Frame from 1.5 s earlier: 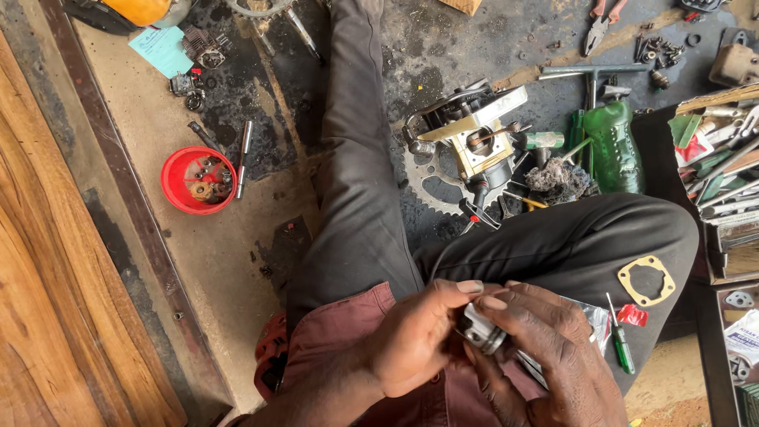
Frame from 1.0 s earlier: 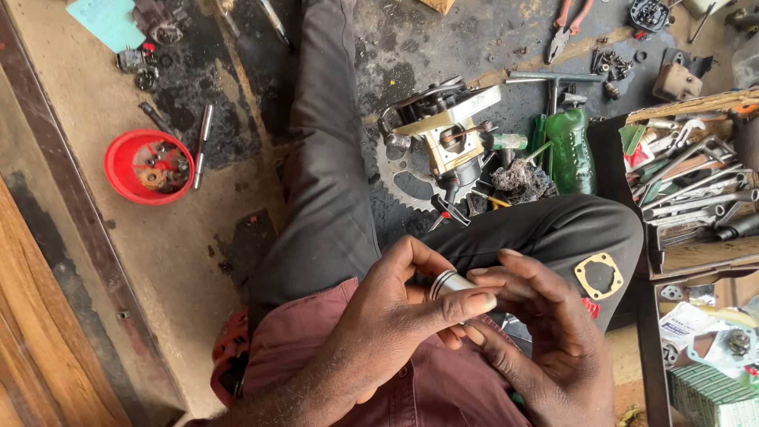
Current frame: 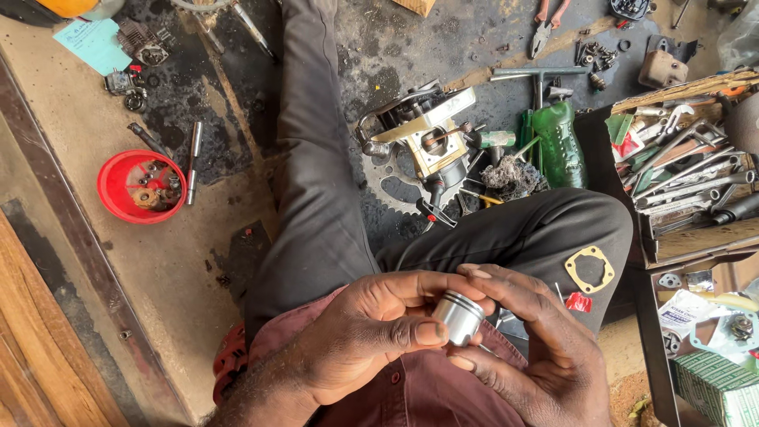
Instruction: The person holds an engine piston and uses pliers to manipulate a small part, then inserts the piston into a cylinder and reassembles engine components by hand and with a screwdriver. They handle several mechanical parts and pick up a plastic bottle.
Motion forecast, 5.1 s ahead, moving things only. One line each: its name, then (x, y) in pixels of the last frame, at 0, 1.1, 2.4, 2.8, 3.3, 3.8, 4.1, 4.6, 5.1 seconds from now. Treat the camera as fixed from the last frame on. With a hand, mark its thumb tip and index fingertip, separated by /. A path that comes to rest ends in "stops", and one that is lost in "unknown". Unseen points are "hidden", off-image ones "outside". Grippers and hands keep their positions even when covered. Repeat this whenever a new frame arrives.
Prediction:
silver engine piston: (458, 317) (472, 323) (460, 327) (458, 326) (460, 328) (461, 325) (461, 323) (455, 328) (456, 332)
left hand: (434, 328)/(474, 293) (431, 309)/(497, 298) (433, 316)/(485, 302) (426, 327)/(486, 302) (435, 324)/(491, 298) (422, 327)/(482, 297) (422, 325)/(481, 297) (399, 326)/(481, 297) (423, 347)/(478, 305)
right hand: (456, 361)/(474, 280) (466, 366)/(486, 296) (456, 371)/(470, 297) (458, 372)/(465, 307) (457, 372)/(466, 306) (467, 368)/(467, 306) (466, 369)/(467, 302) (458, 370)/(463, 315) (455, 365)/(464, 317)

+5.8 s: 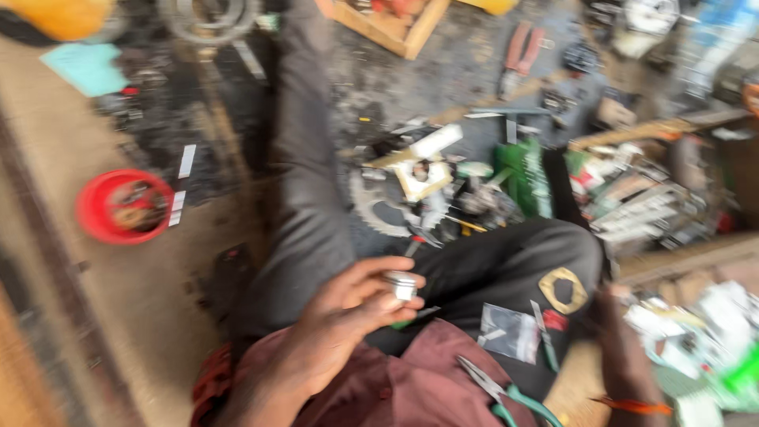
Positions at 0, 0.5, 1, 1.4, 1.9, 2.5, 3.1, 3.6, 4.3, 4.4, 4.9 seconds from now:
silver engine piston: (402, 287) (410, 287) (410, 288) (394, 299) (364, 264) hidden hidden hidden hidden hidden hidden
small engine crankcase assembly: (415, 168) (415, 168) (415, 168) (415, 168) (415, 168) (415, 168) (415, 168) (415, 168) (415, 168) (415, 168) (390, 149)
left hand: (388, 295)/(404, 270) (430, 306)/(416, 250) (410, 333)/(398, 256) (387, 315)/(392, 284) (365, 279)/(365, 252) (396, 101)/(403, 95) outside (376, 183)/(375, 175) (287, 200)/(286, 197) (330, 194)/(323, 190) (382, 171)/(373, 174)
right hand: (603, 288)/(580, 292) (567, 313)/(577, 275) (411, 319)/(418, 269) (448, 335)/(468, 277) (565, 329)/(583, 309) (451, 202)/(451, 183) (430, 149)/(416, 139) (435, 203)/(418, 191) (477, 199)/(463, 206) (452, 175)/(443, 167) (420, 184)/(428, 181)

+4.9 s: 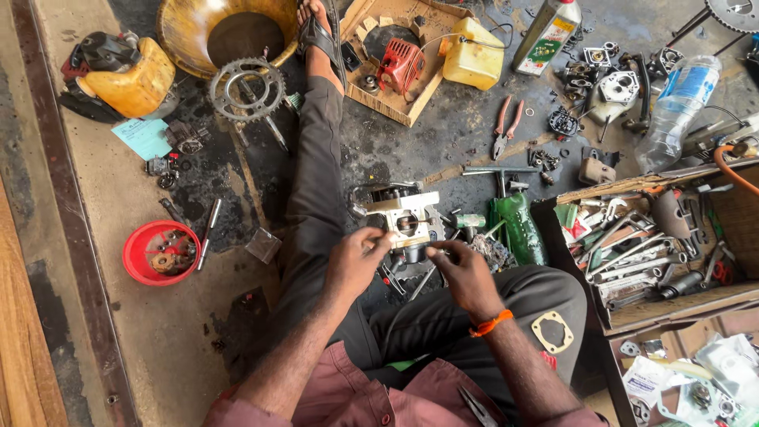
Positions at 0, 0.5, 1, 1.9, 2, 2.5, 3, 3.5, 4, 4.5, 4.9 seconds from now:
silver engine piston: hidden (342, 260) (436, 252) (443, 267) (449, 254) (441, 214) (430, 215) stops
small engine crankcase assembly: (403, 218) (398, 220) (400, 212) (400, 212) (400, 212) (391, 202) stops
small steel piston pin: hidden hidden hidden hidden hidden hidden hidden hidden (446, 246) (434, 234) (433, 234)
left hand: (394, 236)/(385, 237) (343, 265)/(344, 243) (435, 273)/(432, 228) (438, 294)/(430, 249) (433, 278)/(421, 236) (428, 240)/(420, 200) (431, 233)/(426, 198) (429, 230)/(429, 200) stops
right hand: (429, 248)/(436, 245) (430, 231)/(440, 210) (444, 268)/(435, 254) (442, 294)/(449, 262) (456, 266)/(459, 248) (450, 219)/(448, 216) (434, 218)/(435, 215) (468, 239)/(462, 230) (448, 250)/(443, 237) (440, 241)/(435, 238) (437, 240)/(434, 239)

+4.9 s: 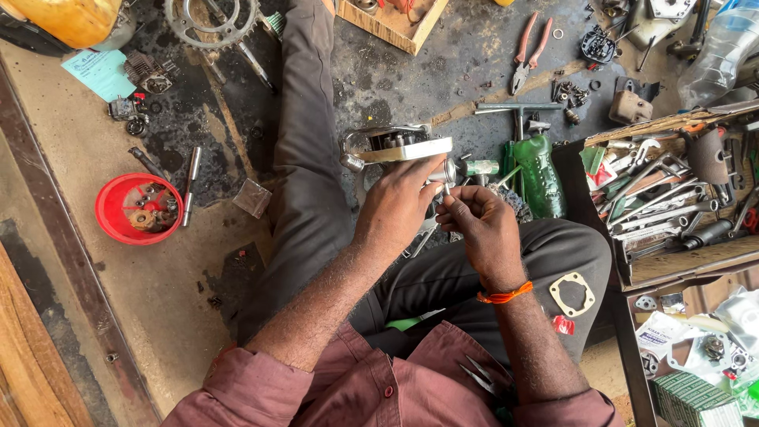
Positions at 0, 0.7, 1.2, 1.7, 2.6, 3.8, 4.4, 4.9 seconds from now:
silver engine piston: (442, 174) (444, 175) (443, 172) (441, 173) (443, 174) (446, 169) (446, 169) (445, 159)
right hand: (450, 198)/(446, 196) (451, 195)/(446, 197) (445, 196)/(451, 197) (451, 194)/(442, 196) (452, 196)/(440, 204) (459, 189)/(450, 198) (460, 188)/(444, 201) (404, 217)/(444, 176)

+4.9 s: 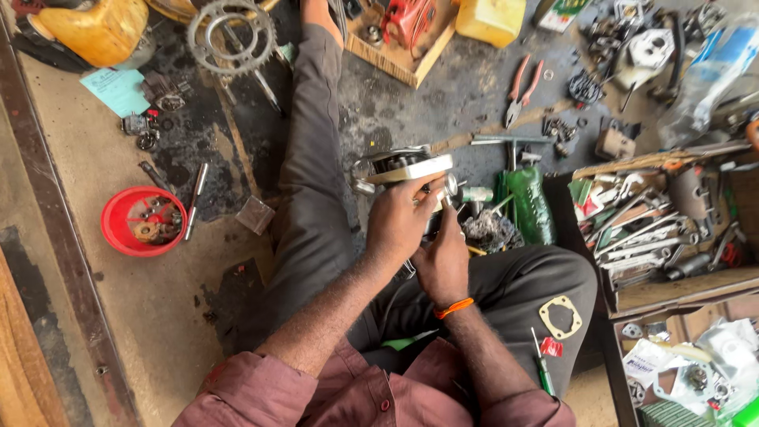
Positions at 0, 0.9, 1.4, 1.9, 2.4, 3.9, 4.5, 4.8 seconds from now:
silver engine piston: (448, 185) (429, 201) (437, 197) (438, 200) (442, 200) (434, 198) (426, 196) (432, 200)
small engine crankcase assembly: (406, 173) (439, 243) (454, 240) (467, 241) (473, 239) (445, 243) (431, 241) (447, 247)
small green-handled screwdriver: (542, 368) (542, 368) (542, 368) (542, 368) (542, 368) (542, 368) (564, 358) (568, 294)
left hand: (440, 193)/(436, 177) (415, 202)/(423, 205) (423, 196)/(430, 200) (437, 201)/(442, 205) (441, 201)/(447, 202) (424, 203)/(429, 205) (416, 204)/(423, 205) (422, 208)/(428, 208)
right hand: (406, 238)/(445, 201) (424, 265)/(451, 215) (456, 201)/(461, 201) (435, 204)/(440, 197) (433, 200)/(446, 196) (630, 249)/(633, 249) (558, 383)/(582, 377) (574, 310)/(586, 291)

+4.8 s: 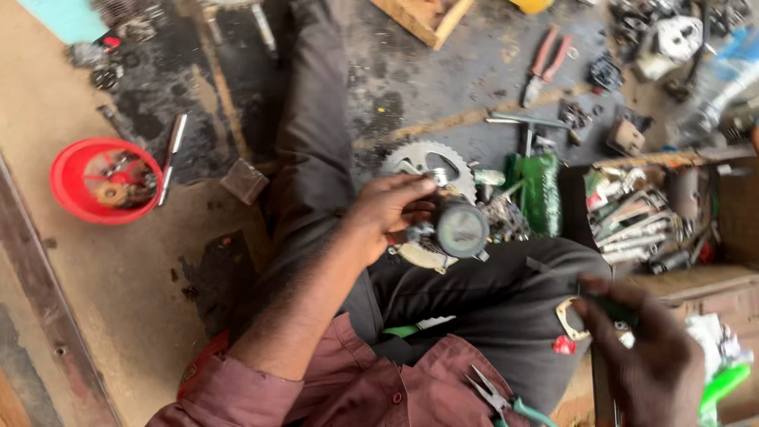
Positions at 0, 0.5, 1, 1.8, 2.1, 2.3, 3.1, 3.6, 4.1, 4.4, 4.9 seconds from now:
silver engine piston: (436, 178) (436, 182) (434, 181) (432, 179) (423, 177) (417, 170) (411, 178) (417, 182) stops
small engine crankcase assembly: (446, 231) (447, 236) (443, 234) (438, 227) (426, 226) (421, 220) (430, 230) (437, 230) stops
small green-handled screwdriver: (599, 300) (478, 174) (465, 174) (603, 209) (522, 365) (535, 376) (557, 388) stops
small red plastic packet: (565, 345) (565, 345) (565, 345) (565, 345) (565, 345) (565, 345) (571, 359) (440, 324) (430, 333) (437, 339) (361, 320)
left hand: (426, 187)/(431, 187) (428, 188)/(434, 186) (429, 186)/(434, 185) (419, 182)/(427, 185) (408, 176)/(414, 185) (399, 161)/(403, 170) (395, 160)/(390, 185) (436, 333)/(423, 307) (430, 325)/(416, 331) (435, 327)/(423, 339) (357, 310)/(352, 316)
right hand: (583, 310)/(595, 290) (469, 178)/(482, 167) (457, 181)/(475, 170) (567, 227)/(601, 202) (513, 382)/(525, 356) (526, 391)/(539, 377) (587, 368)/(587, 348) (453, 323)/(445, 327) (447, 329)/(424, 317) (448, 312)/(421, 330) (464, 322)/(424, 306)

